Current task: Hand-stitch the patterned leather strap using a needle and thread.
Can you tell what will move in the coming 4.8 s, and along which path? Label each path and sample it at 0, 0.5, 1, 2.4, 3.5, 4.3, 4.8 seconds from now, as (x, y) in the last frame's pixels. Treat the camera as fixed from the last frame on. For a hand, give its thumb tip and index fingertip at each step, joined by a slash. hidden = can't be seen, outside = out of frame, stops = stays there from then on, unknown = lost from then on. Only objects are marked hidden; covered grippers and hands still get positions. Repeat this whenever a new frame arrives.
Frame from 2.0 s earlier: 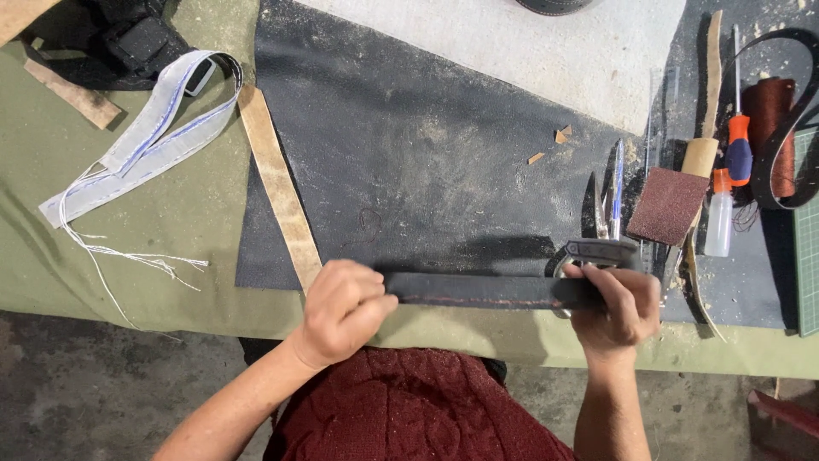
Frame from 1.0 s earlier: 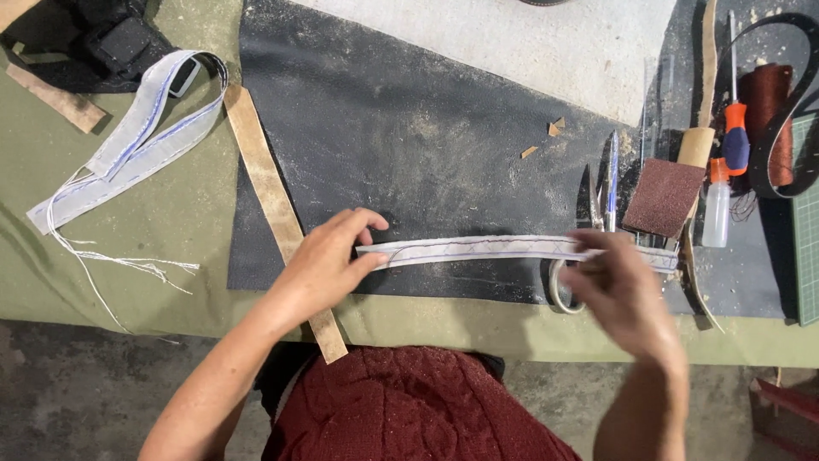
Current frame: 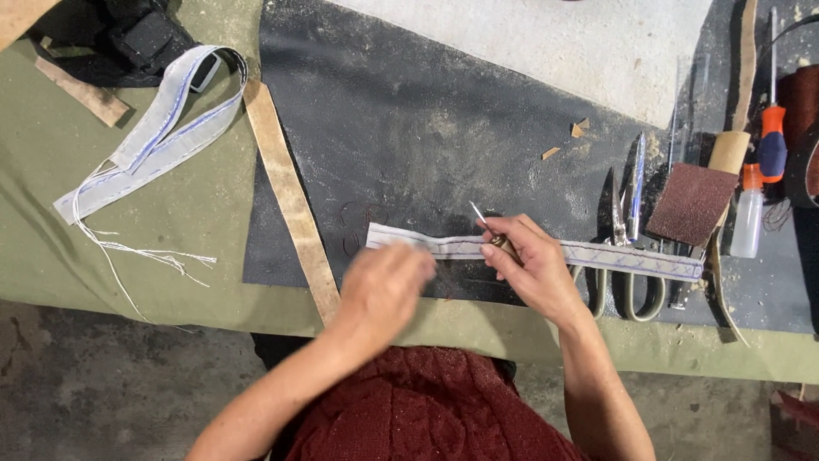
patterned leather strap with dark stitching: (563, 254) (545, 244) (538, 243) (545, 239) (539, 227) stops
wooden-handled stitching awl: (500, 241) (476, 257) (465, 248) (444, 243) (464, 251) (459, 257) hidden
left hand: (422, 273)/(431, 270) (424, 258)/(412, 248) (415, 243)/(413, 241) (417, 243)/(420, 244) (440, 241)/(454, 204) (447, 245)/(443, 254) (437, 226)/(442, 234)
right hand: (486, 248)/(482, 225) (467, 257)/(452, 240) (463, 259)/(449, 246) (449, 247)/(437, 239) (470, 261)/(462, 248) (464, 274)/(463, 244) (456, 286)/(456, 236)

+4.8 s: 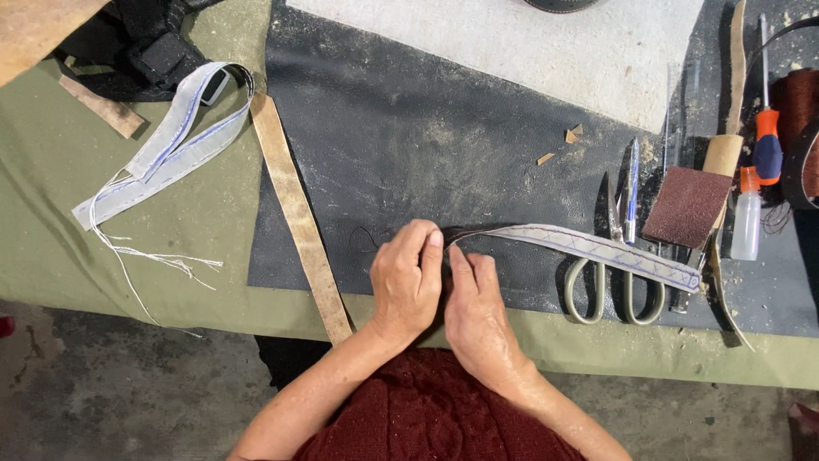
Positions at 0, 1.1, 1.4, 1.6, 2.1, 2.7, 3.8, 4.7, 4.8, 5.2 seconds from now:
patterned leather strap with dark stitching: (537, 234) (540, 244) (507, 230) (505, 230) (511, 232) (506, 247) (497, 261) (490, 257) stops
wooden-handled stitching awl: hidden (465, 285) (471, 303) (478, 316) (492, 349) (495, 365) (510, 375) (494, 340) (496, 335) (502, 326)
thin dark red thread: (365, 236) (431, 244) (427, 239) (424, 235) (415, 225) (419, 253) (422, 247) (416, 238) stops
left hand: (434, 236)/(440, 245) (421, 217)/(427, 215) (421, 219)/(425, 222) (431, 231)/(434, 234) (452, 264)/(446, 247) (457, 315)/(461, 303) (453, 360)/(480, 327) (453, 301)/(468, 277) (455, 304)/(470, 281) (455, 309)/(473, 281)
right hand: (456, 296)/(454, 246) (465, 295)/(444, 263) (475, 316)/(443, 282) (481, 327)/(444, 291) (497, 359)/(457, 323) (497, 365)/(461, 343) (507, 376)/(466, 354) (496, 349)/(485, 322) (495, 341)/(484, 317) (501, 333)/(491, 305)

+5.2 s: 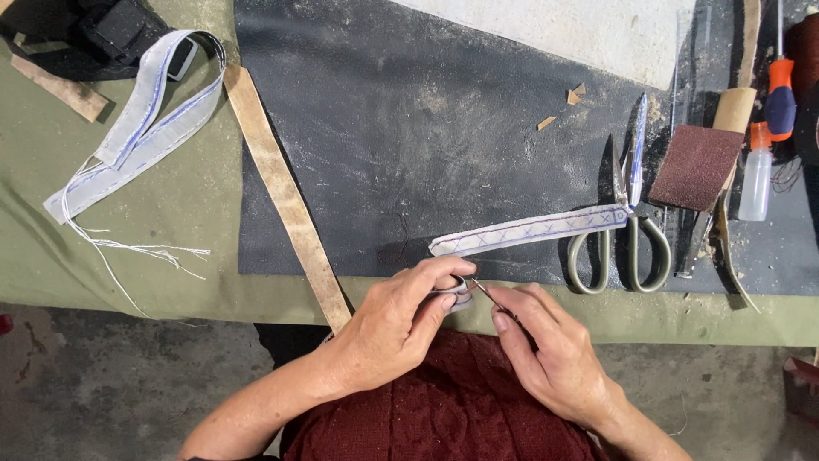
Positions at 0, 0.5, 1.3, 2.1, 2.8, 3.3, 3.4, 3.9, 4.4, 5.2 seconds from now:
patterned leather strap with dark stitching: (486, 237) (490, 240) (491, 240) (491, 240) (493, 239) (497, 251) (495, 252) (507, 271) (515, 271) (495, 246)
wooden-handled stitching awl: (500, 311) (495, 317) (497, 321) (507, 303) (522, 317) (523, 324) (526, 327) (540, 314) (553, 303) hidden
thin dark red thread: (403, 227) (405, 229) (407, 231) (410, 234) (447, 323) (459, 323) (462, 325) (457, 301) (396, 251) (303, 155)
left hand: (450, 297)/(468, 268) (453, 299)/(474, 273) (452, 301)/(476, 276) (453, 310)/(465, 290) (421, 306)/(424, 328) (404, 269)/(404, 298) (399, 268)/(398, 295) (375, 246)/(370, 266) (312, 199)/(314, 231) (397, 218)/(392, 239)
right hand: (499, 318)/(488, 290) (502, 326)/(478, 301) (501, 331)/(482, 310) (469, 319)/(467, 313) (479, 318)/(484, 313) (476, 333)/(474, 324) (480, 334)/(479, 329) (497, 324)/(497, 323) (509, 306)/(505, 312) (613, 285)/(597, 279)

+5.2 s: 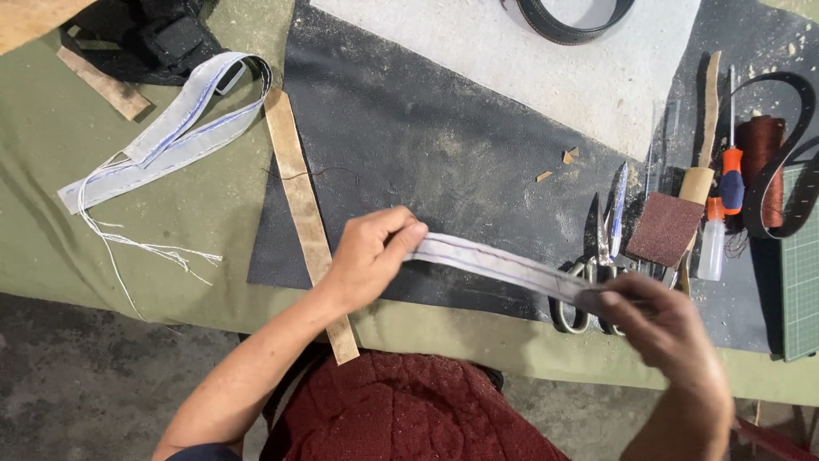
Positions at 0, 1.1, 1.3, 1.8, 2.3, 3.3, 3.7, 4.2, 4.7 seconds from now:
patterned leather strap with dark stitching: (505, 266) (534, 258) (566, 258) (555, 239) (548, 234) (549, 233) (552, 239) (557, 252) (563, 241)
wooden-handled stitching awl: hidden hidden (504, 249) (486, 237) (469, 225) (463, 224) (463, 231) (461, 233) (496, 244)
left hand: (421, 232)/(414, 252) (440, 241)/(442, 214) (440, 247)/(436, 223) (439, 222)/(433, 220) (439, 216)/(433, 217) (452, 218)/(438, 236) (455, 225)/(440, 244) (462, 238)/(444, 253) (480, 248)/(473, 266)
right hand: (605, 310)/(591, 305) (567, 280)/(556, 244) (494, 253)/(482, 231) (487, 242)/(474, 228) (483, 236)/(468, 225) (476, 233)/(463, 229) (472, 232)/(460, 234) (476, 244)/(465, 238) (506, 260)/(500, 245)

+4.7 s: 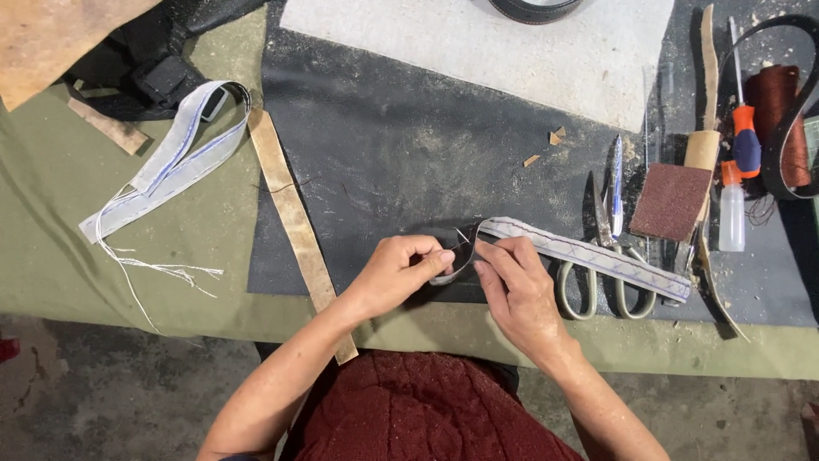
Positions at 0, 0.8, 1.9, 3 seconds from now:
patterned leather strap with dark stitching: (537, 238) (536, 238) (534, 262) (529, 283)
wooden-handled stitching awl: (471, 247) (474, 262) (439, 280) (438, 310)
thin dark red thread: (315, 179) (315, 179) (320, 200) (361, 219)
left hand: (453, 252)/(451, 270) (487, 284)/(438, 204) (427, 287)/(436, 217) (425, 316)/(458, 242)
right hand: (482, 262)/(476, 248) (476, 264)/(469, 248) (455, 294)/(441, 279) (463, 327)/(437, 308)

